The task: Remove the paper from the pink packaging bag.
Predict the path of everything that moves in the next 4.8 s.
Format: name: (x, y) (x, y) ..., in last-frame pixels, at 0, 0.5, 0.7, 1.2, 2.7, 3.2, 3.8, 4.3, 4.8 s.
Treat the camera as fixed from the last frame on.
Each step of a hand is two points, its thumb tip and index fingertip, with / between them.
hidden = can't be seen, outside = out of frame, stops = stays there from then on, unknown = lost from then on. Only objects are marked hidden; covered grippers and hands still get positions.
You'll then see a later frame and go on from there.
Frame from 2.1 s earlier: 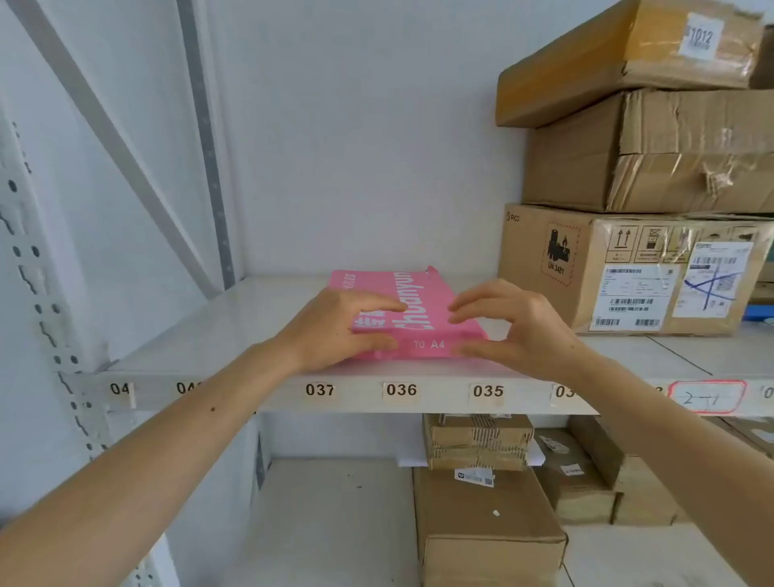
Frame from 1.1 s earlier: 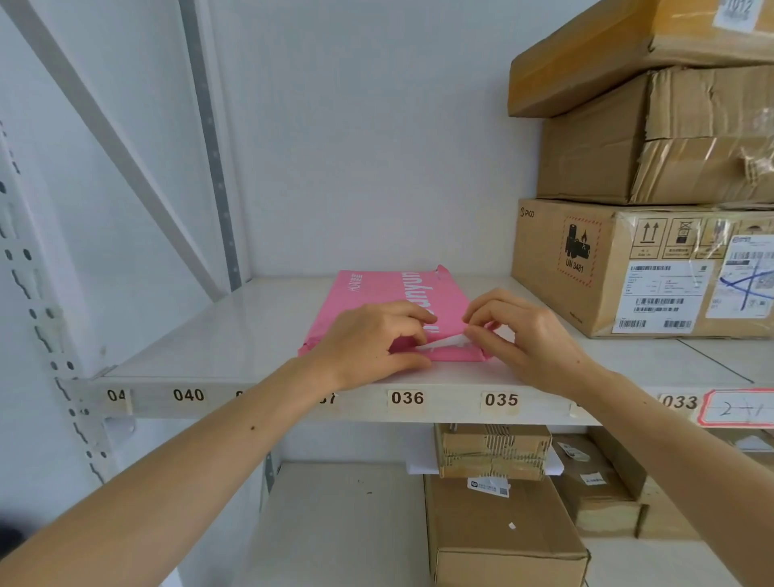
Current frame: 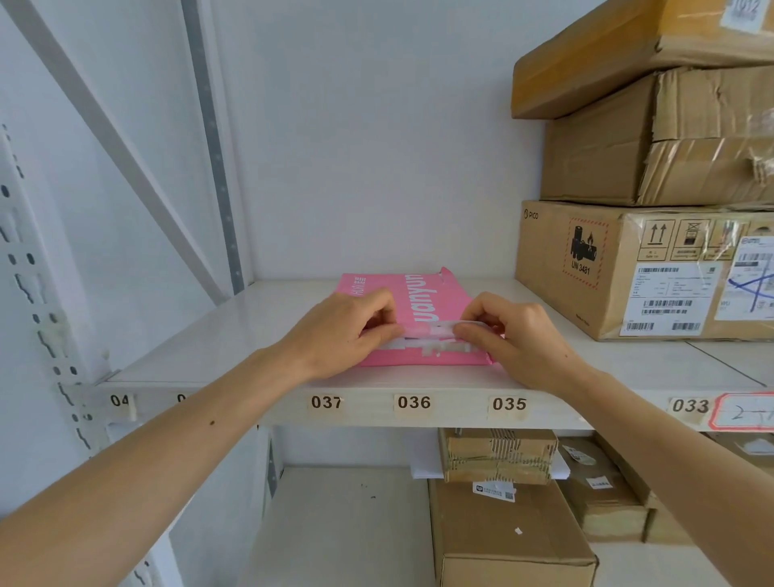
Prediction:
stack of white paper: hidden hidden hidden hidden (396, 344) (398, 345) (386, 369) (380, 403) (405, 455)
left hand: (402, 329)/(389, 326) (379, 340)/(394, 339) (383, 334)/(398, 330) (395, 346)/(401, 322) (398, 374)/(402, 317) (397, 372)/(401, 319) (363, 336)/(372, 328) (298, 351)/(311, 388) (344, 431)/(339, 434)
right hand: (458, 328)/(464, 330) (457, 321)/(452, 307) (456, 325)/(441, 326) (431, 349)/(430, 364) (423, 332)/(423, 332) (437, 342)/(446, 349) (441, 372)/(447, 372) (449, 444)/(455, 447) (469, 565)/(466, 499)

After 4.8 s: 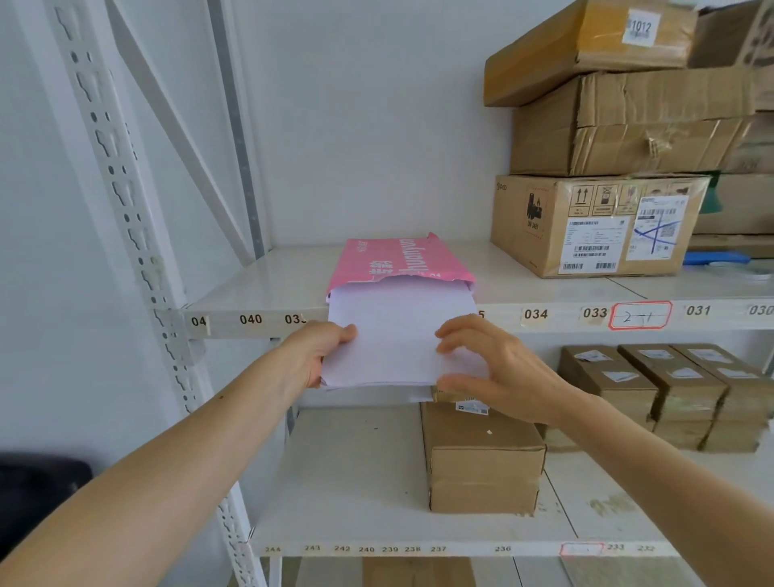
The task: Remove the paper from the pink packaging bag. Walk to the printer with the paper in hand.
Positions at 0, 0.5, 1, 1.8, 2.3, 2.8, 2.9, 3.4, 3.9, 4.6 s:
stack of white paper: (402, 335) (415, 350) (433, 393) (498, 380) (599, 353) (733, 364) (766, 367) outside outside outside
left hand: (360, 332)/(356, 337) (357, 357)/(357, 361) (375, 406)/(368, 390) (433, 410)/(426, 399) (521, 378)/(524, 362) (638, 386)/(647, 363) (671, 390)/(672, 364) outside outside outside
right hand: (438, 377)/(438, 355) (464, 350)/(467, 357) (494, 383)/(488, 374) (578, 395)/(583, 393) (686, 387)/(690, 386) outside outside outside outside outside

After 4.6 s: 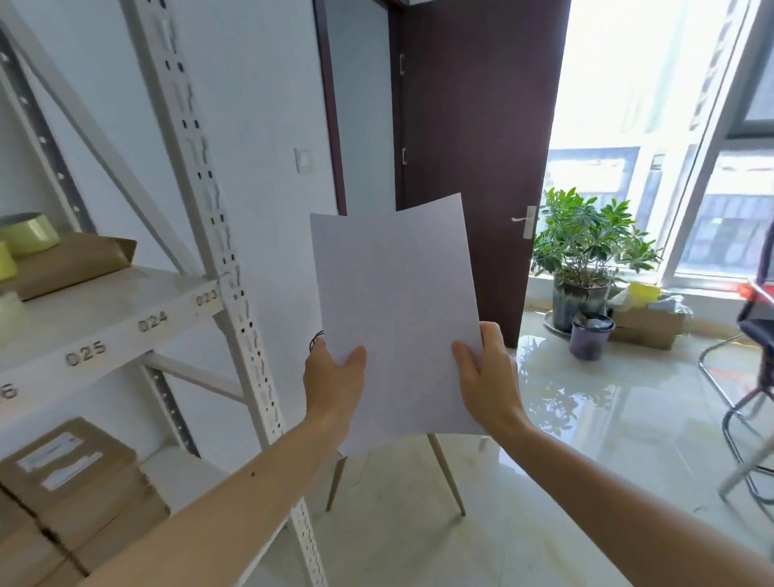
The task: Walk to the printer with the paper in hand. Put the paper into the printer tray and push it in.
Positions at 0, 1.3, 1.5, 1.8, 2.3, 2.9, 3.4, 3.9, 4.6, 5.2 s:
stack of white paper: (399, 323) (407, 252) (403, 255) (398, 258) (393, 269) (408, 274) (455, 315) (486, 353) (495, 385) (470, 384)
left hand: (357, 348)/(349, 336) (395, 268)/(389, 265) (397, 271)/(390, 268) (397, 275)/(395, 269) (393, 289)/(387, 284) (415, 293)/(409, 291) (468, 331)/(461, 329) (500, 370)/(490, 373) (502, 394)/(494, 396) (476, 391)/(465, 401)
right hand: (461, 344)/(465, 340) (443, 254)/(444, 253) (438, 254)/(439, 253) (427, 261)/(427, 261) (418, 273)/(415, 268) (435, 276)/(435, 274) (479, 308)/(477, 305) (510, 341)/(507, 339) (512, 372)/(509, 373) (493, 370)/(494, 370)

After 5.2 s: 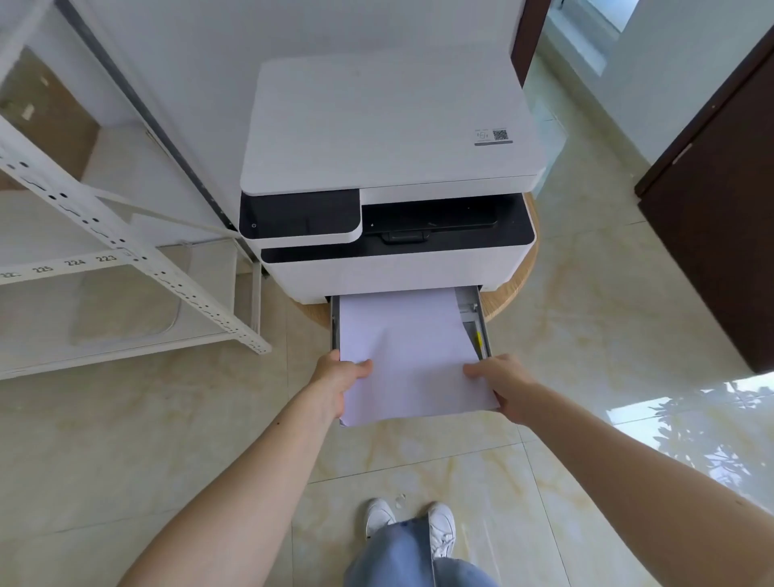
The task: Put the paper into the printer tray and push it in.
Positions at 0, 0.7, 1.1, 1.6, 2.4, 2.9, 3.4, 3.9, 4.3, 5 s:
stack of white paper: (411, 346) (405, 324) stops
left hand: (373, 364)/(361, 356) (358, 368)/(349, 364) (359, 369)/(353, 363) (428, 405)/(412, 383) (424, 411)/(412, 394) (426, 419)/(410, 386) (352, 352)/(334, 339) (346, 354)/(341, 349) (348, 353)/(338, 346) (362, 363)/(347, 347)
right hand: (462, 371)/(468, 371) (462, 347)/(463, 350) (476, 371)/(470, 368) (478, 372)/(469, 368) (473, 369)/(480, 365) (478, 376)/(484, 369) (467, 344)/(481, 334) (474, 347)/(474, 345) (473, 347)/(470, 346) (462, 353)/(478, 344)

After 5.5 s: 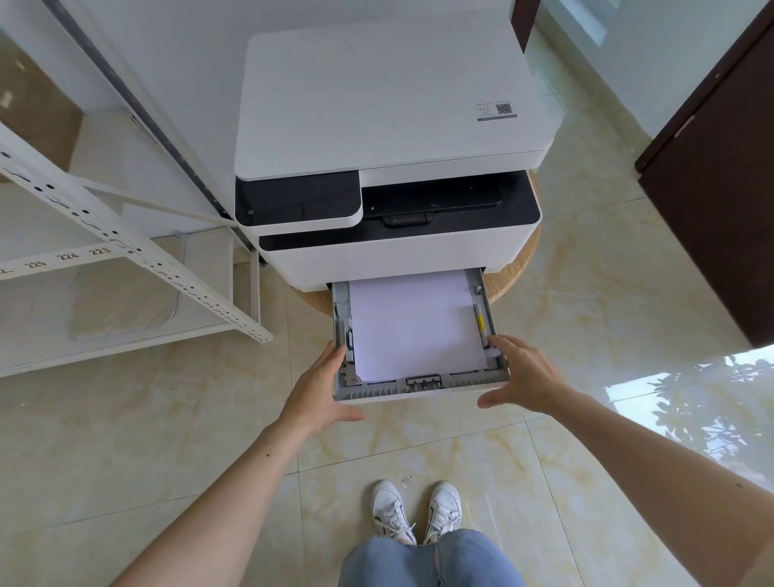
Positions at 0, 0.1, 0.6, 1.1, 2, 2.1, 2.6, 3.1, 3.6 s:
gray printer paper tray: (418, 339) (418, 339) (415, 332) (412, 312) (409, 293) (409, 290) (407, 289) (407, 288) (399, 282)
left hand: (367, 415)/(340, 341) (366, 411)/(339, 340) (362, 391)/(339, 326) (361, 352)/(332, 307) (358, 308)/(289, 272) (356, 303)/(284, 273) (341, 305)/(292, 276) (342, 303)/(289, 278) (339, 285)/(282, 278)
right hand: (476, 405)/(489, 336) (480, 403)/(489, 336) (476, 382)/(481, 327) (467, 344)/(476, 299) (460, 302)/(511, 246) (459, 296)/(513, 245) (467, 295)/(512, 244) (467, 294)/(513, 243) (463, 276)/(516, 235)

